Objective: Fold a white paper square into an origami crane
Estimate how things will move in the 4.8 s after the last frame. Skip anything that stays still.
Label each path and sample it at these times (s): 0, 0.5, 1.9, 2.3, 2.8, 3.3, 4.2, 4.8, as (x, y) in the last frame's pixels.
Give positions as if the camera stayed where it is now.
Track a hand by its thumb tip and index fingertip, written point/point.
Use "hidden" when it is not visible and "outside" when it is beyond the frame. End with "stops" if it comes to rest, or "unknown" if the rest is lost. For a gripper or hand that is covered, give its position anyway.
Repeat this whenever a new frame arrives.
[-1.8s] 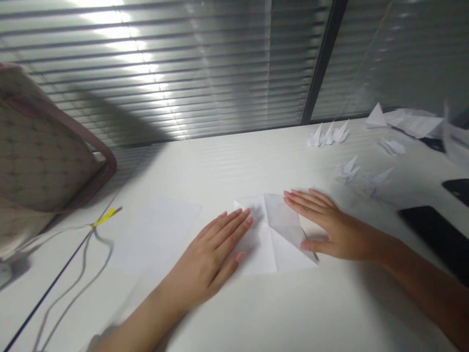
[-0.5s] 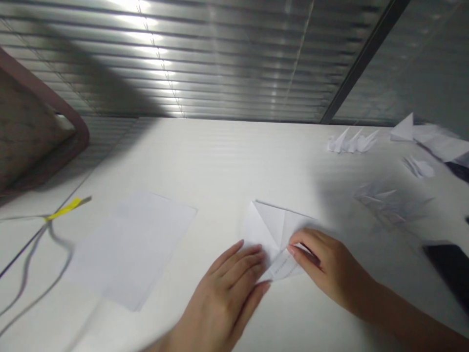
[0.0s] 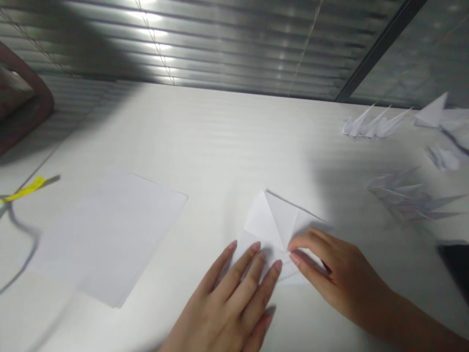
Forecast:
left hand: (271, 314)/(281, 269) (281, 326)/(289, 279) outside/(300, 299) outside/(302, 299) outside/(301, 299) outside/(299, 301) outside/(315, 301) outside/(296, 289)
right hand: (296, 254)/(290, 254) (295, 249)/(294, 254) (297, 255)/(278, 253) (297, 258)/(275, 252) stops

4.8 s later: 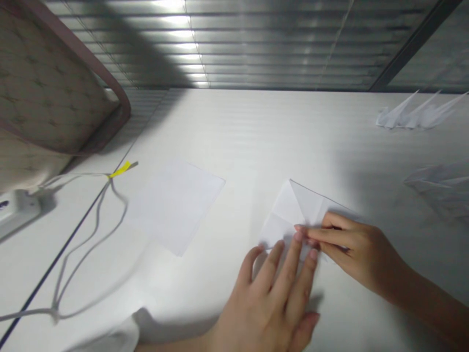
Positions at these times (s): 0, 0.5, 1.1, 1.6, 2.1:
left hand: (316, 315)/(318, 261) (293, 306)/(303, 267) (298, 305)/(298, 262) (304, 307)/(302, 262) (309, 317)/(307, 269)
right hand: (315, 238)/(297, 229) (310, 244)/(297, 229) (302, 242)/(304, 247) stops

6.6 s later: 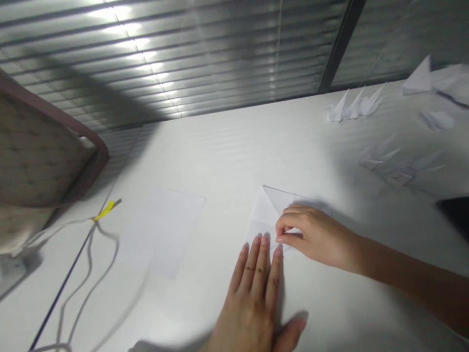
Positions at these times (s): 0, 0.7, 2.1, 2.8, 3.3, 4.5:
left hand: (299, 314)/(282, 251) (321, 335)/(284, 253) (222, 290)/(243, 259) (211, 293)/(232, 264) (245, 287)/(255, 250) (282, 272)/(297, 250)
right hand: (277, 235)/(281, 241) (279, 236)/(282, 243) (277, 240)/(281, 246) (279, 239)/(284, 245) (276, 239)/(281, 242) (318, 235)/(311, 236)

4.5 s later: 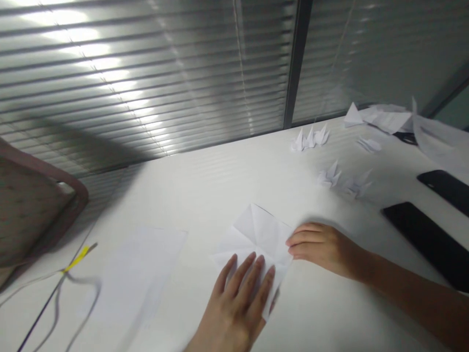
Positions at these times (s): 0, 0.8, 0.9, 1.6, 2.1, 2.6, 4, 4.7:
creased white origami paper being folded: (256, 249) (257, 242) (256, 242) (256, 242) (255, 241) (251, 235) stops
left hand: (265, 301)/(278, 275) (248, 260)/(240, 279) (247, 259)/(241, 277) (246, 257)/(244, 276) (246, 262)/(245, 274) (258, 269)/(282, 256) (255, 272)/(280, 257) (254, 277)/(281, 262)
right hand: (296, 256)/(291, 258) (290, 239)/(298, 245) (290, 238)/(297, 243) (288, 238)/(298, 244) (289, 238)/(299, 241) (287, 237)/(298, 239) (300, 226)/(300, 231) (292, 237)/(287, 230)

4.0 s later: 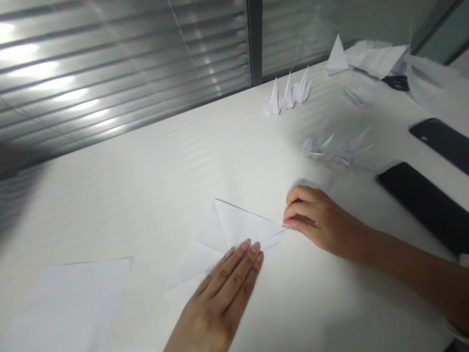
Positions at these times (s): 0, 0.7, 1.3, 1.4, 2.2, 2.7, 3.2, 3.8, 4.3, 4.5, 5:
creased white origami paper being folded: (227, 243) (228, 243) (227, 244) (227, 244) (227, 246) (227, 246) (234, 252) stops
left hand: (235, 296)/(266, 264) (235, 303)/(268, 272) (237, 305)/(268, 271) (237, 304)/(269, 271) (236, 305)/(271, 273) (235, 305)/(265, 273) (236, 283)/(226, 284) (240, 282)/(231, 291) (234, 288)/(266, 268) (232, 289)/(264, 268) (233, 293)/(262, 267)
right hand: (285, 219)/(286, 225) (278, 234)/(271, 227) (288, 230)/(274, 228) (289, 230)/(276, 229) (288, 234)/(277, 231) (288, 236)/(277, 230) (291, 235)/(278, 231) (291, 236)/(279, 231) (292, 235)/(278, 231) (292, 236)/(279, 232) (287, 243)/(266, 242)

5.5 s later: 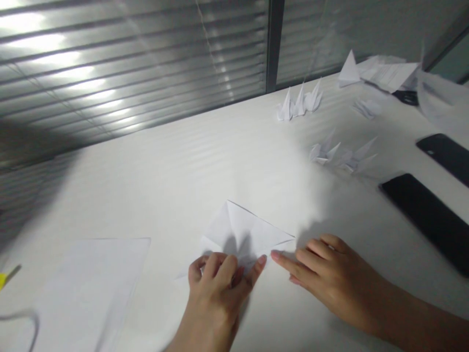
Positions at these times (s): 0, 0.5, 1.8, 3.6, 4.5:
creased white origami paper being folded: (239, 239) (238, 239) (241, 291) (256, 348) outside
left hand: (240, 278)/(264, 257) (240, 276)/(263, 257) (237, 288)/(221, 238) unknown
right hand: (293, 274)/(273, 257) (306, 257)/(285, 242) (266, 252)/(276, 261) (260, 271)/(262, 267) (262, 269)/(263, 266)

